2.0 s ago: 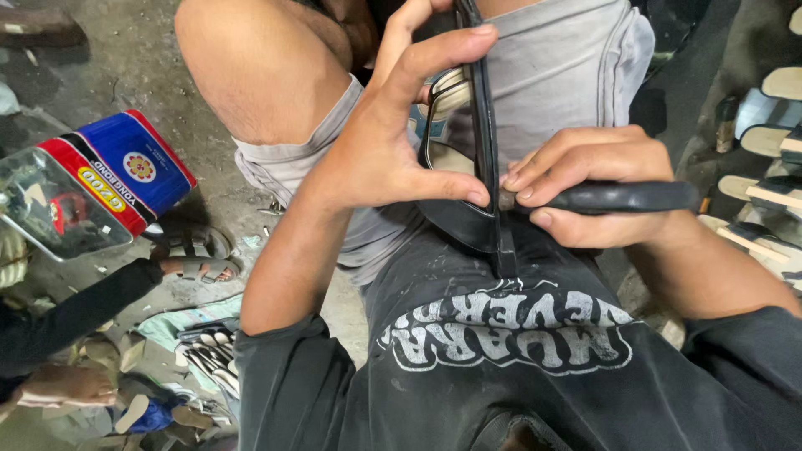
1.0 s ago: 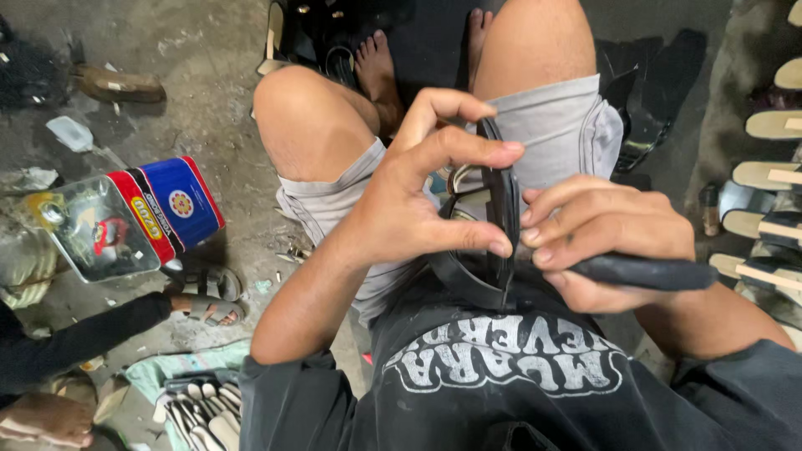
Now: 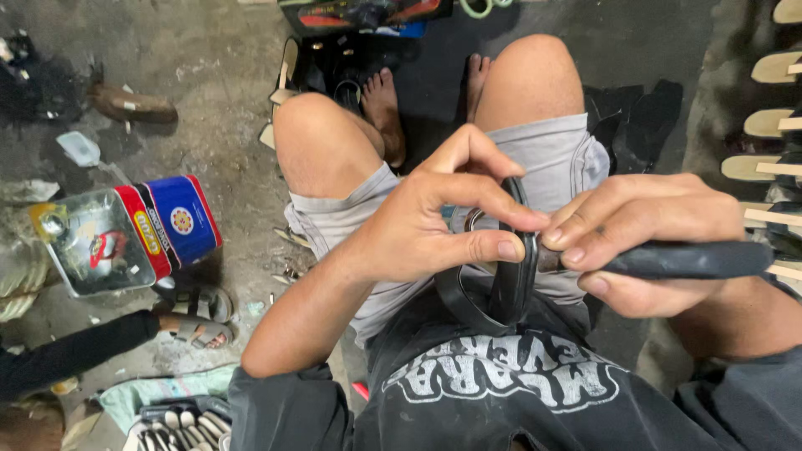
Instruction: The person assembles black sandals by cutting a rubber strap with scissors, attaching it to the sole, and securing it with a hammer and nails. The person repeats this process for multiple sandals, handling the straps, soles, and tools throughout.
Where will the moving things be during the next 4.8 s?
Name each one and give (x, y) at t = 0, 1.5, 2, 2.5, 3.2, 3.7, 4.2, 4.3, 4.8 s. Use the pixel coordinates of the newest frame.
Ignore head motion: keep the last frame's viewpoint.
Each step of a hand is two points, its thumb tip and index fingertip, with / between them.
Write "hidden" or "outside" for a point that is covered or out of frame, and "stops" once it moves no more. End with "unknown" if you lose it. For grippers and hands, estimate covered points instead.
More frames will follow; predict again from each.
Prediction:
black sandal with gold toe ring: (504, 257) (475, 228) (470, 214) (490, 199) (486, 201) (486, 189) (493, 185) (495, 184) (499, 197)
black-handled hammer: (658, 259) (589, 277) (602, 278) (576, 293) (585, 270) (596, 259) (598, 270) (601, 266) (599, 253)
left hand: (513, 259)/(524, 226) (504, 292)/(526, 253) (508, 292)/(520, 228) (502, 238)/(454, 148) (502, 267)/(485, 179) (515, 265)/(488, 186) (526, 280)/(496, 180) (521, 279)/(495, 181) (512, 266)/(493, 177)
right hand: (583, 273)/(579, 255) (550, 297)/(547, 286) (557, 305)/(541, 280) (524, 275)/(551, 258) (543, 281)/(543, 266) (556, 276)/(551, 262) (549, 285)/(549, 273) (554, 286)/(554, 273) (560, 272)/(555, 261)

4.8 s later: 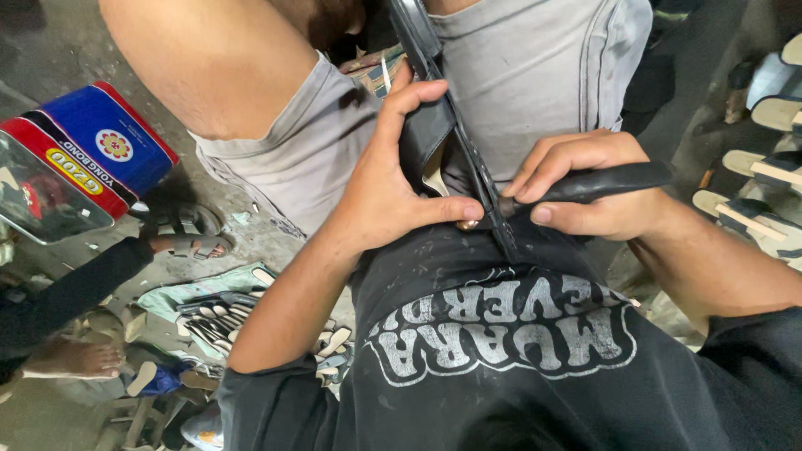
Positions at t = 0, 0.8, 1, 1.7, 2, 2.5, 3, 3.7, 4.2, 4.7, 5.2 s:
black sandal with gold toe ring: (445, 125) (458, 130) (455, 121) (483, 152) (498, 152) (504, 162) (507, 177) (484, 173) (401, 78) (485, 91) (472, 71)
black-handled hammer: (586, 184) (590, 169) (580, 166) (613, 171) (619, 156) (631, 168) (642, 133) (641, 142) (566, 168) (503, 191) (503, 191)
left hand: (475, 218)/(433, 96) (480, 204)/(449, 112) (474, 198)/(447, 103) (456, 163)/outside (500, 157)/outside (499, 177)/outside (494, 158)/(515, 27) (476, 156)/(469, 4) (582, 140)/outside (399, 139)/(406, 62) (399, 114)/(409, 27)
right hand: (536, 214)/(530, 202) (527, 207)/(521, 192) (511, 203)/(501, 184) (546, 199)/(544, 182) (547, 194)/(545, 180) (551, 185)/(558, 171) (567, 167)/(566, 150) (566, 170)/(539, 127) (598, 133)/(606, 33) (574, 113)/(583, 54) (557, 52)/(536, 50)

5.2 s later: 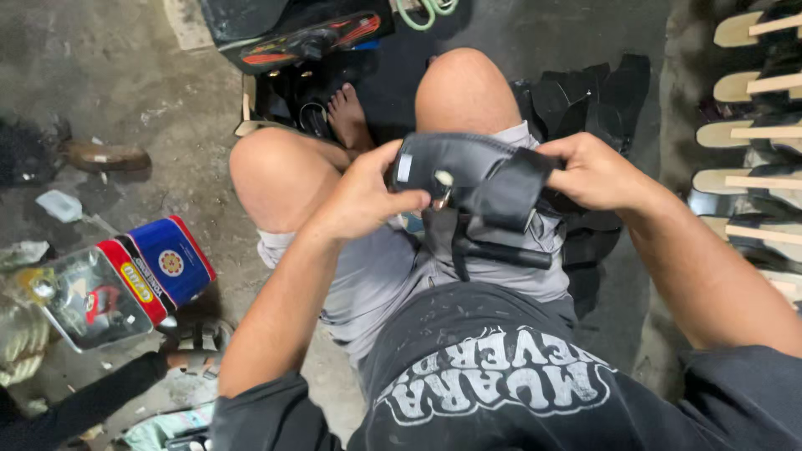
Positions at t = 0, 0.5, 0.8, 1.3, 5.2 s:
black sandal with gold toe ring: (474, 179) (443, 178) (415, 203) (400, 225) outside
green-handled scissors: (424, 8) (424, 8) (424, 8) (424, 8) (416, 30)
left hand: (426, 200)/(434, 153) (419, 165)/(405, 123) (352, 225)/(366, 152) (363, 178)/(386, 139) outside
right hand: (530, 172)/(517, 170) (475, 217)/(458, 208) (458, 236)/(449, 221) (447, 256)/(436, 246) (426, 46)/(438, 15)

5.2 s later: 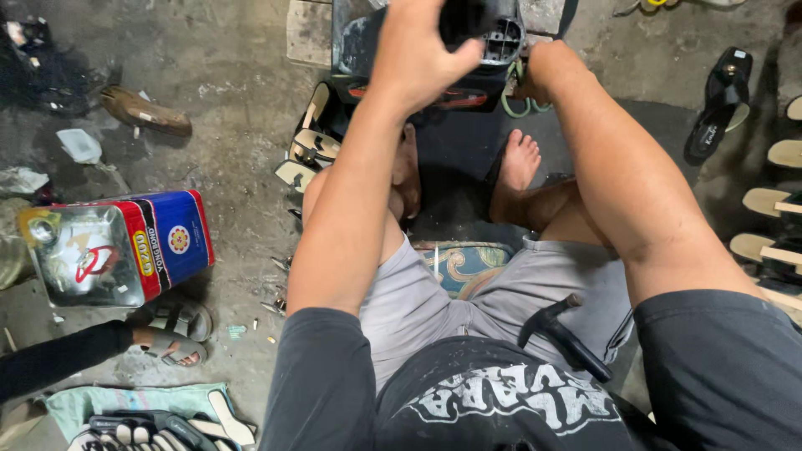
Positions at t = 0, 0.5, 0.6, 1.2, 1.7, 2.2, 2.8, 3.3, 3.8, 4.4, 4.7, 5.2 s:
green-handled scissors: (524, 85) (546, 41) (554, 32) (480, 80) (541, 299) (589, 336) (593, 356) (629, 361) (623, 373) (711, 171) (535, 49) (541, 59)
black rubber sole: (466, 18) (348, 25) (338, 32) (257, 96) (468, 269) (480, 295) (489, 331) (508, 344) (451, 320) (514, 302) (443, 208) (428, 109)
left hand: (475, 40)/outside (362, 37)/(340, 19) (352, 36)/(338, 42) (297, 145)/(195, 133) (456, 266)/(462, 223) (499, 315)/(503, 294) (516, 355)/(527, 338) (521, 368)/(549, 353) (522, 363)/(549, 353) (530, 323)/(557, 283) (456, 212)/(467, 184) (394, 88)/(393, 59)
right hand: (517, 97)/(536, 74) (537, 46)/(554, 49) (549, 37)/(562, 34) (454, 85)/(482, 105) (499, 313)/(512, 272) (562, 355)/(574, 302) (586, 384)/(607, 334) (644, 385)/(651, 335) (644, 402)/(653, 345) (695, 179)/(716, 161) (536, 68)/(553, 57) (527, 101)/(535, 65)

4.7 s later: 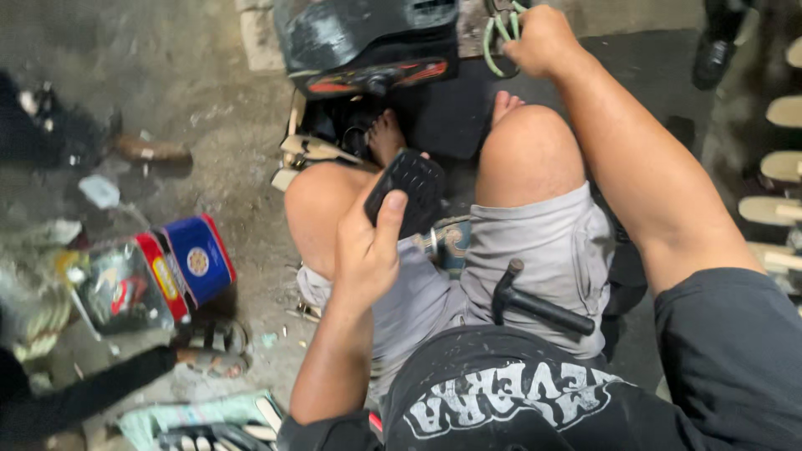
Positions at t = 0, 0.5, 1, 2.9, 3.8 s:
black rubber sole: (407, 194) (381, 101) outside (537, 201) (561, 190)
left hand: (402, 193)/(414, 165) (331, 83)/(332, 56) outside (295, 275)/(289, 278) (365, 253)/(353, 246)
right hand: (508, 46)/(524, 33) (473, 77)/(478, 40) outside (602, 205)/(613, 192) (671, 164)/(675, 166)

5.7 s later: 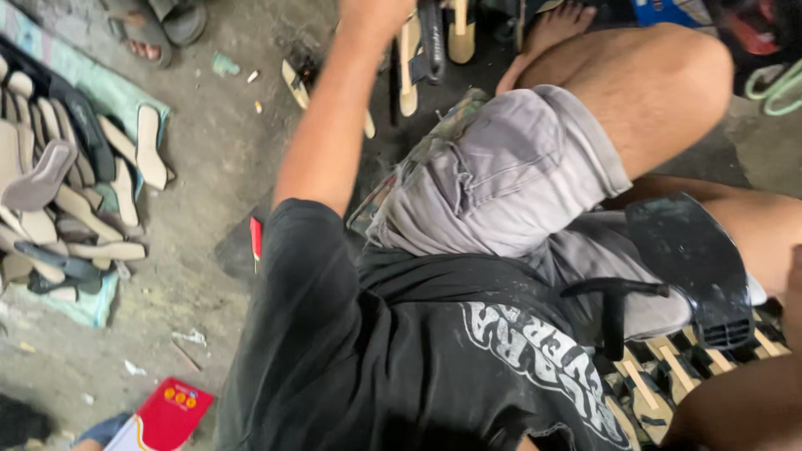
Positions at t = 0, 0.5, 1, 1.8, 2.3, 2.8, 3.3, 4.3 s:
black rubber sole: (692, 263) (692, 263) (692, 263) (692, 263) (692, 263) (692, 263) (692, 263) outside
black sandal upper with tan underside: hidden (418, 56) (403, 50) outside outside outside outside (682, 292)

